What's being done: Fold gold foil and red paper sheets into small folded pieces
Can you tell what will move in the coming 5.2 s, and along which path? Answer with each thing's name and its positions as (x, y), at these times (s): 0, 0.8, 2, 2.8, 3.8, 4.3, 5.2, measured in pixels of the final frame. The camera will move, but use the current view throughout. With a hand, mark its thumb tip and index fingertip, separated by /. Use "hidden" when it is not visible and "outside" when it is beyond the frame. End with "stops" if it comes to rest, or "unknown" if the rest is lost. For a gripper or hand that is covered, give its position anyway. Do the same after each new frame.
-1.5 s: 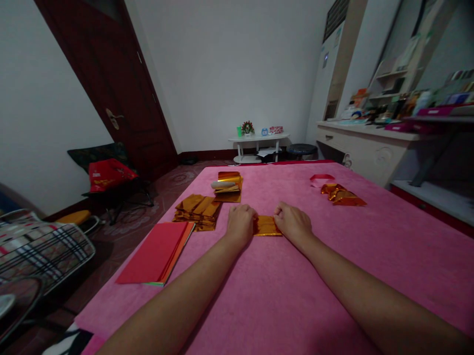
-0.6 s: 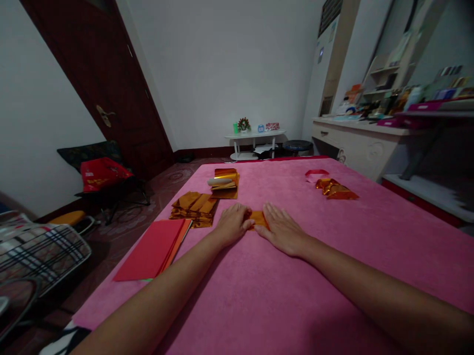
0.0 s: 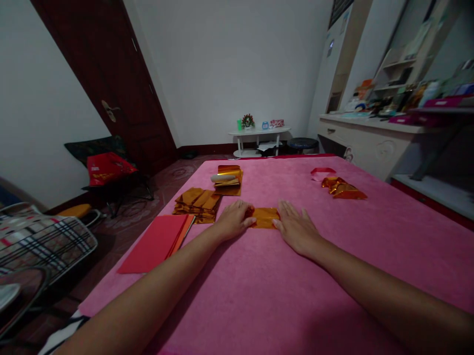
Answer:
gold foil sheet with white backing: (265, 218) (269, 215) (270, 220) (267, 215) (270, 207) (270, 213) (266, 221)
left hand: (255, 219)/(253, 211) (252, 208)/(248, 207) (248, 195)/(259, 201) (259, 205)/(259, 202) (248, 196)/(254, 193) (257, 206)/(255, 200) (257, 205)/(257, 209)
right hand: (276, 220)/(279, 203) (239, 233)/(249, 205) (279, 205)/(284, 215) (276, 213)/(273, 209) (285, 204)/(285, 198) (285, 202)/(282, 202) (291, 196)/(283, 203)

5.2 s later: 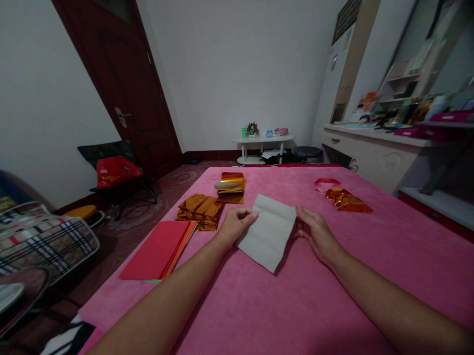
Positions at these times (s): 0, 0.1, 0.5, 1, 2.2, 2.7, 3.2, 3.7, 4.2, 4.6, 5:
gold foil sheet with white backing: (268, 232) (269, 238) (276, 233) (249, 228) (253, 246) (251, 237) (252, 235) (254, 233) (260, 250) (260, 250) (257, 252)
left hand: (260, 216)/(260, 219) (263, 220)/(263, 223) (258, 228)/(258, 210) (241, 205)/(238, 195) (255, 215)/(251, 205) (242, 204)/(240, 207) (245, 252)/(240, 251) (238, 247)/(238, 245) (238, 209)/(241, 220) (240, 216)/(241, 212) (249, 237)/(246, 226)
right hand: (294, 208)/(286, 214) (291, 212)/(286, 214) (295, 211)/(296, 207) (286, 222)/(283, 208) (279, 256)/(266, 261) (264, 242)/(259, 231) (264, 243)/(262, 235) (271, 233)/(269, 231) (308, 201)/(293, 205) (278, 225)/(275, 215) (278, 233)/(274, 217)

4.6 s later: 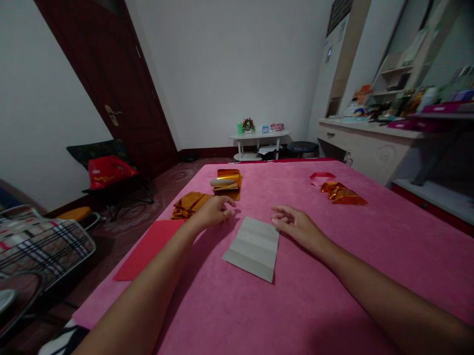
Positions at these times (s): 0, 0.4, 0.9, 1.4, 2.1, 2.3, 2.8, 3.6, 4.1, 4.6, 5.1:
gold foil sheet with white backing: (254, 248) (252, 248) (257, 257) (244, 246) (252, 247) (259, 240) (264, 220) (261, 214) (261, 212) (260, 210) (265, 212)
left hand: (235, 213)/(236, 209) (245, 233)/(243, 223) (239, 244)/(251, 218) (247, 233)/(250, 220) (248, 224)/(262, 224) (259, 207)/(272, 208) (237, 237)/(255, 227) (253, 218)/(247, 225) (253, 220)/(244, 214) (255, 213)/(250, 206) (265, 218)/(262, 212)
right hand: (273, 221)/(271, 210) (273, 228)/(270, 213) (268, 226)/(266, 210) (269, 222)/(265, 207) (267, 221)/(265, 209) (274, 231)/(270, 211) (283, 230)/(274, 226) (278, 221)/(284, 231) (277, 221)/(279, 216) (273, 216)/(280, 219) (267, 217)/(265, 211)

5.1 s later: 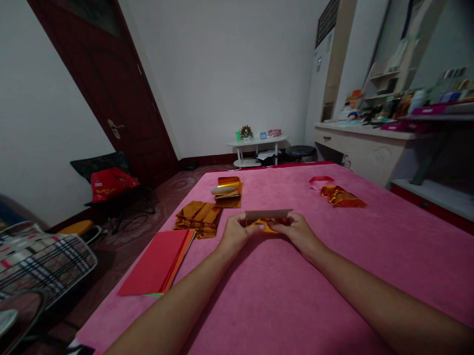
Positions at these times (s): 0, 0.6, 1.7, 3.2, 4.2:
gold foil sheet with white backing: (267, 220) (262, 211) (262, 214) (265, 230) (268, 231)
left hand: (267, 225)/(264, 219) (258, 215)/(258, 229) (256, 217)/(255, 229) (254, 216)/(251, 217) (251, 214)/(240, 204)
right hand: (269, 224)/(266, 218) (274, 215)/(275, 226) (280, 215)/(276, 205) (276, 212)/(276, 210) (277, 216)/(274, 211)

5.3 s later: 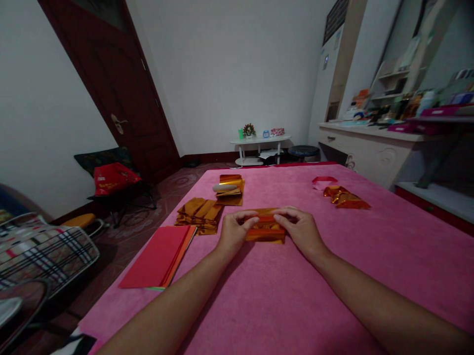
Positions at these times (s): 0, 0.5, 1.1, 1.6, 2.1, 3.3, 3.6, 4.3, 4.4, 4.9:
gold foil sheet with white backing: (264, 226) (265, 221) (267, 221) (266, 224) (266, 224) (268, 226) (269, 223) (272, 222) (273, 228) (267, 235)
left hand: (259, 218)/(259, 215) (257, 217)/(258, 214) (256, 217)/(259, 215) (255, 217)/(254, 207) (257, 219)/(257, 215) (259, 219)/(257, 214) (256, 216)/(255, 218) (259, 219)/(254, 215) (260, 219)/(258, 214) (264, 219)/(266, 223)
right hand: (275, 216)/(273, 213) (275, 216)/(273, 204) (278, 216)/(278, 203) (277, 215)/(277, 208) (277, 215)/(276, 214) (277, 215)/(277, 220) (279, 212)/(279, 218) (281, 210)/(278, 216) (281, 210)/(278, 215) (270, 220)/(267, 222)

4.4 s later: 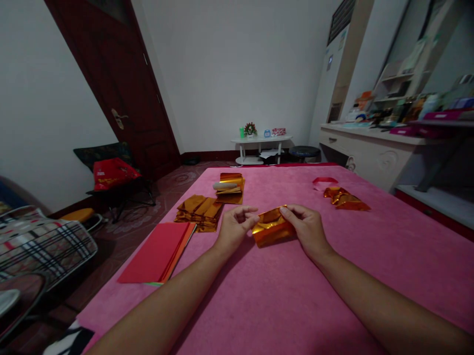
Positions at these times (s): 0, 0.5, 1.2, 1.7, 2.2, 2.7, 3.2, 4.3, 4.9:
gold foil sheet with white backing: (273, 227) (267, 234) (263, 225) (268, 233) (271, 226) (269, 235) (271, 236) (269, 233) (269, 215)
left hand: (260, 218)/(258, 213) (264, 217)/(266, 222) (254, 210)/(256, 215) (264, 227)/(263, 229) (256, 218)/(254, 226) (261, 226)/(263, 229) (260, 222)/(255, 226) (259, 219)/(251, 228) (259, 208)/(259, 219)
right hand: (282, 209)/(278, 214) (270, 219)/(268, 221) (272, 217)/(271, 218) (269, 225)/(268, 229) (281, 216)/(280, 220) (269, 226)/(272, 233) (273, 219)/(281, 229) (277, 218)/(281, 228) (281, 207)/(277, 211)

